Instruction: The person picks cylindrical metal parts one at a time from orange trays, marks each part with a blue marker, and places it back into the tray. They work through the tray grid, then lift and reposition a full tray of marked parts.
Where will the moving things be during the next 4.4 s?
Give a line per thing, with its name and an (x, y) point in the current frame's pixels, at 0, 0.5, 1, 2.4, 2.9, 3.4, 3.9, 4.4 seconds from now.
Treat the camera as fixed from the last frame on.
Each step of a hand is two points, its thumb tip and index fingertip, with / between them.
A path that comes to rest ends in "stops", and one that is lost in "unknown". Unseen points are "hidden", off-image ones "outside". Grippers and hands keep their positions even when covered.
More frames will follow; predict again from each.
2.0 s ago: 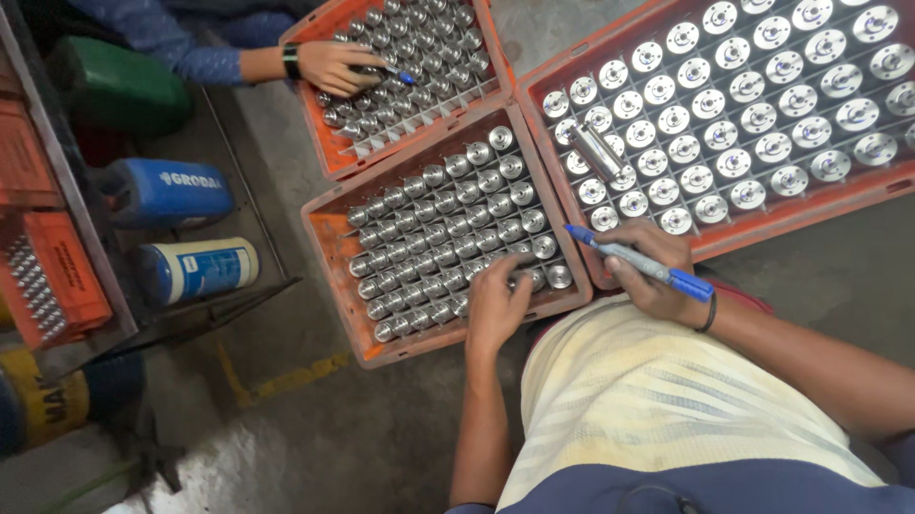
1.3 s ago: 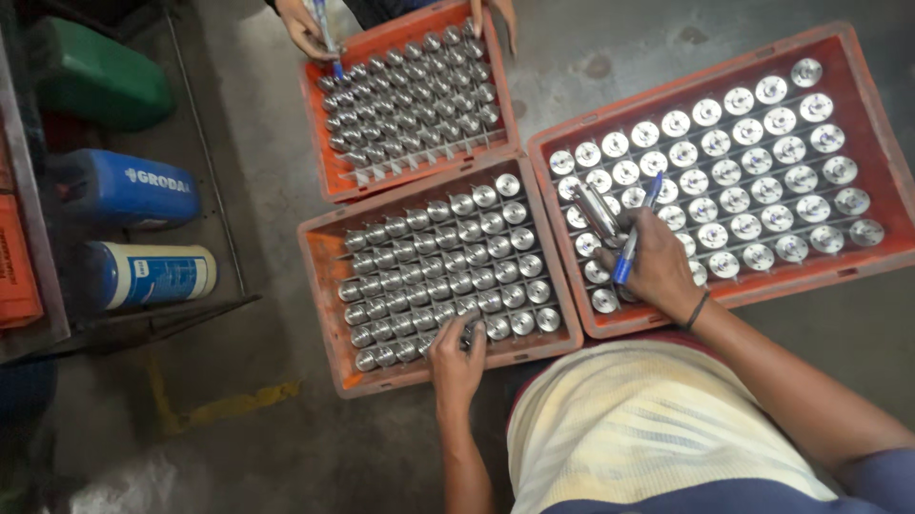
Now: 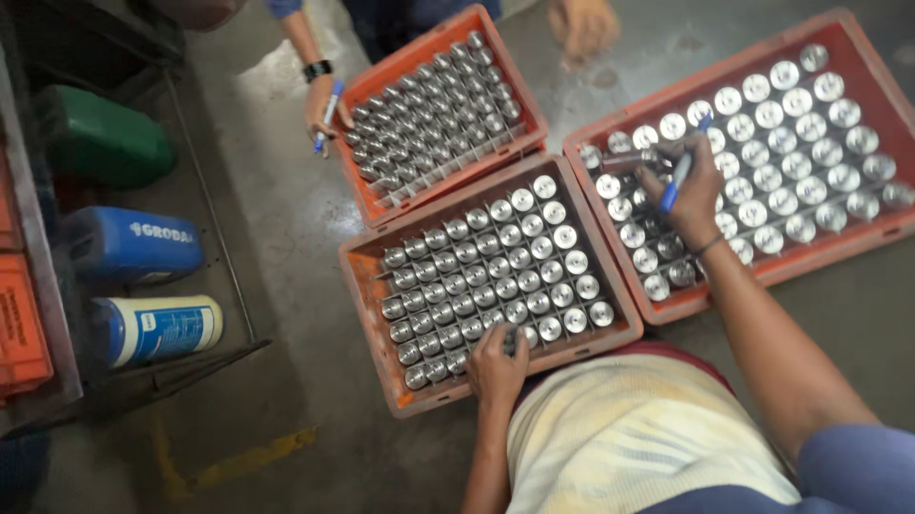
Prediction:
blue marker pen: (682, 168) (702, 224) (597, 314) hidden hidden (125, 284) outside outside
faded orange tray of metal parts: (489, 277) (489, 277) (481, 285) (378, 317) (328, 312) (11, 339) outside outside
left hand: (520, 330)/(512, 327) (508, 341)/(502, 337) (383, 310)/(360, 301) (319, 305)/(339, 286) (244, 309)/(262, 300) outside outside outside
right hand: (636, 162)/(672, 144) (664, 209)/(687, 204) (575, 318)/(573, 301) unknown

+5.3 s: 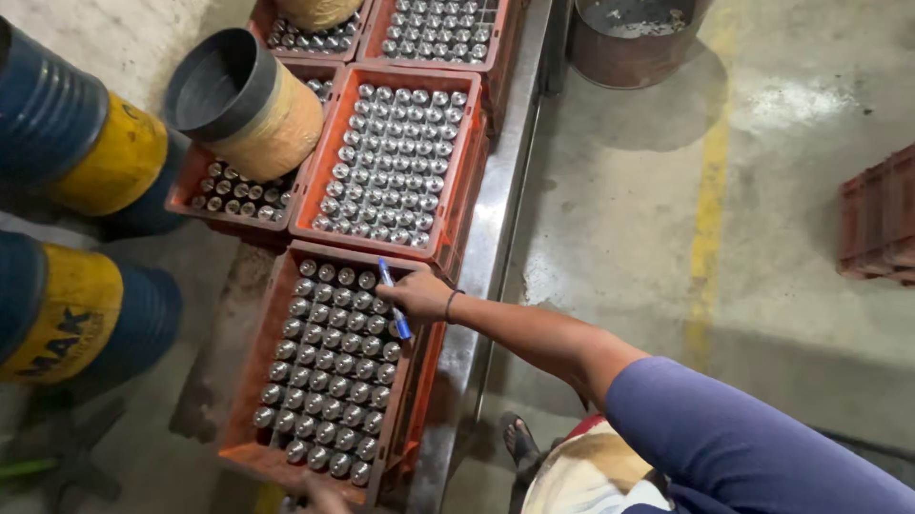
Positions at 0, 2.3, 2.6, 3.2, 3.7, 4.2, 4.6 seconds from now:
blue marker pen: (393, 298) (263, 278) (265, 269) (277, 262) (277, 255) (541, 446) outside
faded orange tray of metal parts: (329, 370) (198, 321) (209, 326) (212, 322) (216, 319) (215, 316) hidden
bright orange crate of metal parts: (419, 393) (275, 333) (270, 354) (286, 348) stops
right hand: (391, 311)/(377, 295) (257, 297)/(239, 273) (261, 298)/(244, 273) (279, 282)/(272, 265) (269, 272)/(271, 259) (530, 451)/(521, 444) outside

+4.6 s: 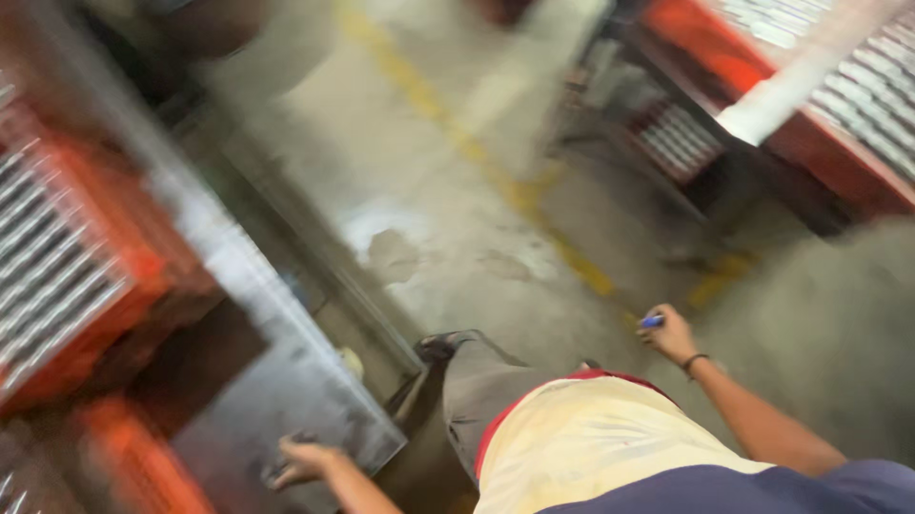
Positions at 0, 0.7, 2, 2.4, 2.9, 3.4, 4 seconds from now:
blue marker pen: (652, 323) outside outside outside outside outside outside
left hand: (265, 432)/(252, 464) (658, 364)/(644, 360) outside outside outside/(867, 100) (863, 152)/(824, 136) (879, 127)/(824, 123)
right hand: (632, 314)/(633, 305) (825, 502)/(820, 513) outside outside outside outside outside

